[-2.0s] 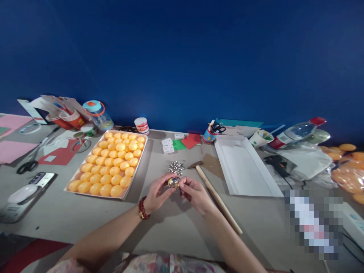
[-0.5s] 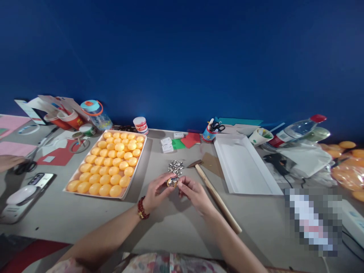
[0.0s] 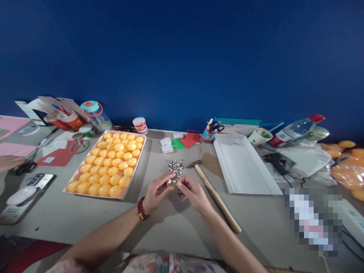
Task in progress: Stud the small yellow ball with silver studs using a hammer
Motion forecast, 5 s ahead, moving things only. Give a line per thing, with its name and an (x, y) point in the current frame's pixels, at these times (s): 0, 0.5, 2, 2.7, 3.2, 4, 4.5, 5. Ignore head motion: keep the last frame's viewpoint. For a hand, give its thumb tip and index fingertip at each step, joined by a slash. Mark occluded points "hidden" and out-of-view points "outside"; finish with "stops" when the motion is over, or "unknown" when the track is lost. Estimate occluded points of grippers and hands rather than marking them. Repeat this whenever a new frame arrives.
small yellow ball with silver studs: (172, 182) (172, 183) (167, 177) stops
hammer with wooden handle: (214, 193) (214, 193) (208, 186) (194, 197) (193, 197) (190, 198) stops
left hand: (172, 188)/(174, 176) (172, 188)/(175, 177) (168, 182)/(169, 171) stops
right hand: (178, 182)/(178, 187) (178, 182)/(178, 187) (207, 186)/(205, 183) (194, 199)/(190, 199) (191, 198)/(189, 201) (189, 199)/(187, 200) stops

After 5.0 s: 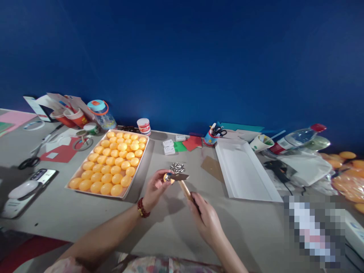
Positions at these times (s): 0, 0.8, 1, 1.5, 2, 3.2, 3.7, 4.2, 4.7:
small yellow ball with silver studs: (169, 178) (176, 185) (176, 186) (177, 188) (177, 188) (177, 192) (176, 189) stops
left hand: (169, 181)/(170, 172) (174, 192)/(176, 179) (175, 193)/(177, 180) (177, 196)/(180, 182) (177, 196)/(180, 181) (180, 201)/(182, 185) (179, 199)/(179, 184) (177, 198)/(178, 183) (179, 201)/(178, 180)
right hand: (191, 202)/(187, 200) (183, 185)/(185, 183) (179, 188)/(184, 184) (180, 187)/(183, 183) (183, 184)/(183, 184) (183, 187)/(181, 184) (178, 190)/(179, 186) (184, 185)/(178, 186) (183, 185)/(180, 182)

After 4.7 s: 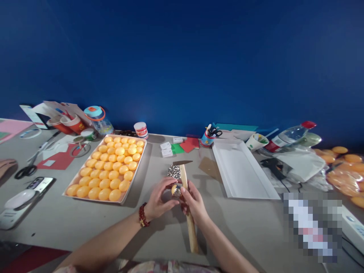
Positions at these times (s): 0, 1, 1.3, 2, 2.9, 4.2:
left hand: (177, 203)/(175, 181) (178, 203)/(178, 187) (177, 202)/(178, 186) (172, 193)/(173, 181) (174, 197)/(179, 185) (177, 201)/(178, 185)

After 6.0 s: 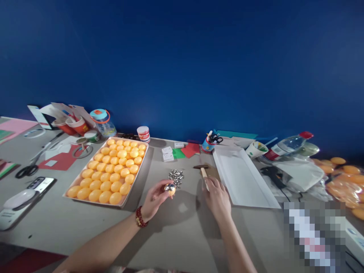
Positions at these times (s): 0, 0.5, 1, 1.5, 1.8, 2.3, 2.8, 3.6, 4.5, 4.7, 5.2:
small silver stud: hidden hidden (183, 169) (182, 184) (183, 185) (179, 190) (177, 191) hidden hidden hidden hidden
right hand: (208, 188)/(204, 179) (185, 169)/(185, 169) (186, 168)/(185, 170) (184, 185)/(184, 182) (186, 187)/(186, 188) (180, 193)/(183, 194) (179, 193)/(181, 194) (180, 192)/(181, 194) stops

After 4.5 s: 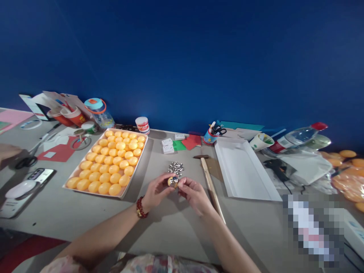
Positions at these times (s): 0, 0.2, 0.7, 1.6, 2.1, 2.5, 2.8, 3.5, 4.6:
small yellow ball with silver studs: (173, 182) (173, 181) (173, 182) (173, 182) (173, 182) (173, 183) (174, 183) (172, 181) (165, 175)
hammer with wooden handle: (212, 188) (212, 188) (212, 188) (212, 188) (212, 188) (212, 188) (212, 188) (210, 188) (189, 197)
left hand: (173, 189)/(175, 176) (173, 189)/(175, 176) (173, 188)/(175, 176) (174, 190)/(175, 177) (173, 190)/(174, 177) (174, 190)/(175, 177) (174, 190)/(175, 178) (171, 187)/(173, 176) (164, 176)/(166, 167)
right hand: (180, 184)/(180, 186) (180, 183)/(179, 186) (180, 183)/(180, 186) (179, 185)/(179, 187) (179, 185)/(179, 187) (178, 186)/(179, 187) (179, 185)/(181, 187) (209, 184)/(209, 175) (190, 202)/(186, 195)

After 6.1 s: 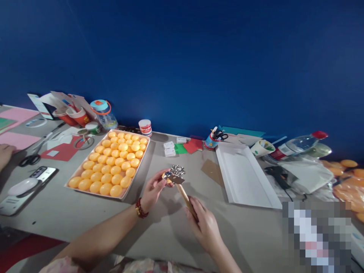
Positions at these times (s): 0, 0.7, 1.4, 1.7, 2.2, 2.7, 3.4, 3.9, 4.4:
small yellow ball with silver studs: (168, 178) (176, 190) (178, 193) (178, 193) (177, 195) (176, 195) (176, 194) (177, 196) (169, 182)
hammer with wooden handle: (190, 206) (195, 208) (191, 207) (191, 207) (190, 211) (188, 212) (189, 212) (189, 212) (210, 198)
left hand: (165, 179)/(168, 170) (173, 197)/(177, 184) (175, 201)/(180, 187) (176, 201)/(180, 187) (175, 203)/(179, 187) (175, 203)/(178, 188) (174, 203)/(179, 187) (175, 205)/(180, 189) (169, 185)/(172, 175)
right hand: (190, 210)/(185, 200) (183, 196)/(186, 188) (178, 196)/(183, 189) (179, 196)/(183, 188) (181, 195)/(181, 189) (181, 195)/(179, 192) (182, 194)/(179, 189) (181, 194)/(180, 193) (201, 187)/(201, 180)

